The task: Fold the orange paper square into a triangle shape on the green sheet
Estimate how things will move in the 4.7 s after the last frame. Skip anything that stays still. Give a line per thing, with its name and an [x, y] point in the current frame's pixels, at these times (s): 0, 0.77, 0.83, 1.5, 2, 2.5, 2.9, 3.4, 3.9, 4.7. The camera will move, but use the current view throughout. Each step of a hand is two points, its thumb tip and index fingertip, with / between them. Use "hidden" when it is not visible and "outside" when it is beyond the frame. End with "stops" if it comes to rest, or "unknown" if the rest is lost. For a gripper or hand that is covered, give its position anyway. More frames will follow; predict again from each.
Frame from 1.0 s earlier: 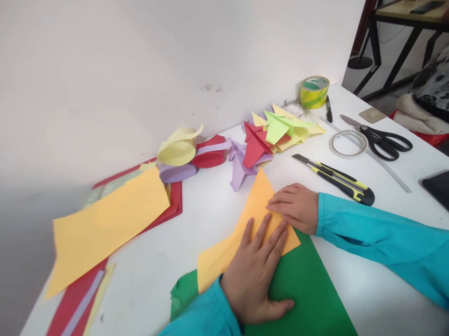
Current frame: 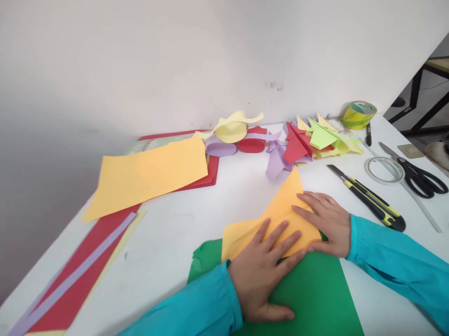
folded orange paper: [276, 222] [278, 224] [278, 224] [280, 228] [276, 231] [280, 229] [280, 227] [279, 229] [278, 224] [277, 225]
left hand: [294, 320]/[308, 252] [279, 301]/[298, 252] [276, 300]/[295, 253] [232, 300]/[246, 261] [227, 290]/[237, 254] outside/[277, 284] outside/[277, 284] [272, 332]/[275, 300] [274, 331]/[276, 287] outside/[276, 281]
right hand: [305, 249]/[293, 208] [304, 251]/[293, 206] [304, 251]/[293, 205] [306, 251]/[294, 205] [308, 245]/[295, 205] [308, 244]/[294, 206] [308, 244]/[295, 207] [308, 243]/[295, 206] [305, 261]/[282, 256] [290, 275]/[274, 258]

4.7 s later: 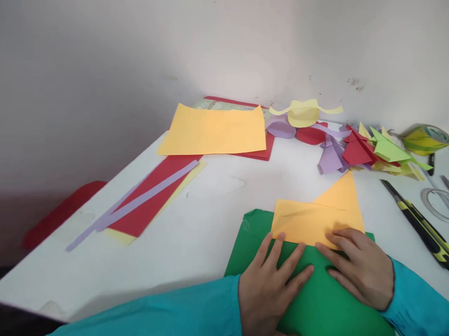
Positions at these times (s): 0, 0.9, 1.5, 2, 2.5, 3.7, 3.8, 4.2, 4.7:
folded orange paper: [323, 218] [324, 219] [326, 219] [327, 220] [323, 218] [320, 219] [320, 219] [322, 211] [320, 210]
left hand: [310, 331]/[315, 268] [312, 324]/[310, 259] [299, 310]/[293, 248] [317, 314]/[305, 264] [312, 317]/[311, 260] [297, 310]/[307, 262] [297, 308]/[307, 261] [320, 298]/[314, 246] [333, 298]/[330, 250]
right hand: [330, 268]/[317, 247] [320, 262]/[309, 248] [321, 262]/[311, 249] [321, 264]/[310, 251] [318, 265]/[307, 246] [340, 260]/[335, 257] [343, 260]/[337, 258] [342, 250]/[337, 248] [342, 248]/[339, 250]

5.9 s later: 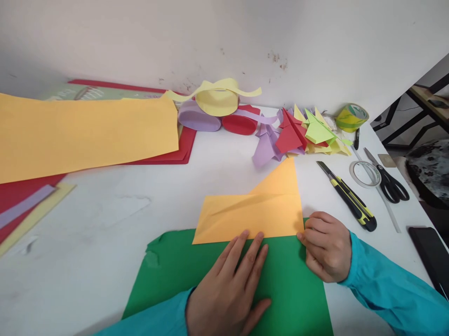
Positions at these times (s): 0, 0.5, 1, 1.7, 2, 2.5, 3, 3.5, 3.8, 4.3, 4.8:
left hand: [266, 297]/[268, 249] [267, 296]/[268, 250] [268, 299]/[269, 249] [268, 280]/[266, 239] [268, 280]/[263, 239] [265, 280]/[255, 242] [256, 275]/[249, 241] [251, 275]/[242, 243] [246, 274]/[234, 243] [237, 280]/[215, 247] [234, 281]/[204, 247]
right hand: [304, 249]/[308, 255] [311, 245]/[312, 250] [311, 245]/[296, 237] [281, 276]/[270, 237] [281, 271]/[270, 237] [282, 267]/[271, 236] [283, 265]/[272, 237] [284, 263]/[272, 237] [284, 261]/[273, 237] [287, 255]/[273, 237] [288, 255]/[274, 237]

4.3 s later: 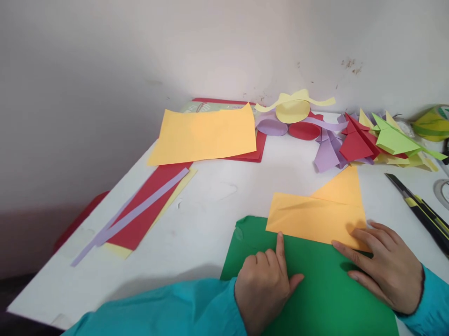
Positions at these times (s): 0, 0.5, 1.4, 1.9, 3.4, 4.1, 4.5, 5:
left hand: [297, 271]/[281, 236] [294, 272]/[273, 234] [304, 276]/[300, 250] [309, 273]/[317, 240] [300, 260]/[302, 240] [298, 257]/[300, 239] stops
right hand: [350, 266]/[334, 243] [350, 266]/[334, 244] [347, 267]/[334, 242] [340, 277]/[331, 242] [330, 275]/[320, 244] [330, 277]/[321, 244] [330, 275]/[320, 244] [331, 272]/[320, 244]

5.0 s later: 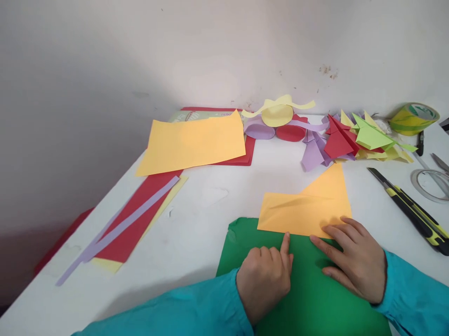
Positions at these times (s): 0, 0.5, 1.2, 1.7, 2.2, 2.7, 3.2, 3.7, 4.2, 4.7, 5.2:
left hand: [289, 253]/[290, 234] [283, 253]/[283, 235] [279, 250]/[278, 232] [273, 249]/[271, 233] [265, 247]/[263, 232] [265, 244]/[260, 231] [265, 246]/[256, 235] [282, 261]/[297, 238] [278, 264]/[300, 236] [281, 261]/[297, 235] [285, 254]/[280, 233]
right hand: [322, 264]/[311, 239] [322, 267]/[311, 239] [322, 265]/[311, 239] [322, 266]/[311, 240] [323, 264]/[311, 240] [322, 265]/[311, 239] [323, 263]/[311, 239] [322, 263]/[311, 239] [316, 270]/[306, 235] [313, 266]/[305, 235] [313, 265]/[306, 237]

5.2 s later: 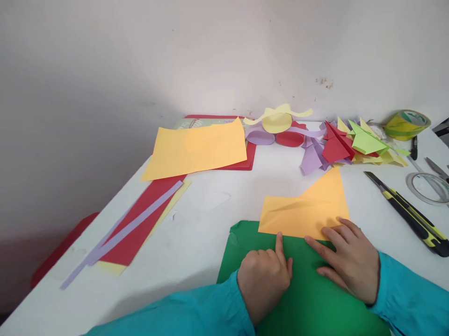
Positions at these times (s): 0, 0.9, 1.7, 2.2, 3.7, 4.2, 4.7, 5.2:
left hand: [286, 256]/[281, 236] [279, 253]/[263, 232] [295, 266]/[285, 245] [299, 271]/[299, 238] [297, 268]/[296, 239] [297, 267]/[296, 239] stops
right hand: [313, 268]/[306, 239] [315, 267]/[306, 240] [315, 268]/[305, 239] [312, 271]/[302, 237] [328, 263]/[322, 241] [335, 264]/[330, 244] [345, 261]/[342, 245] [349, 256]/[346, 246]

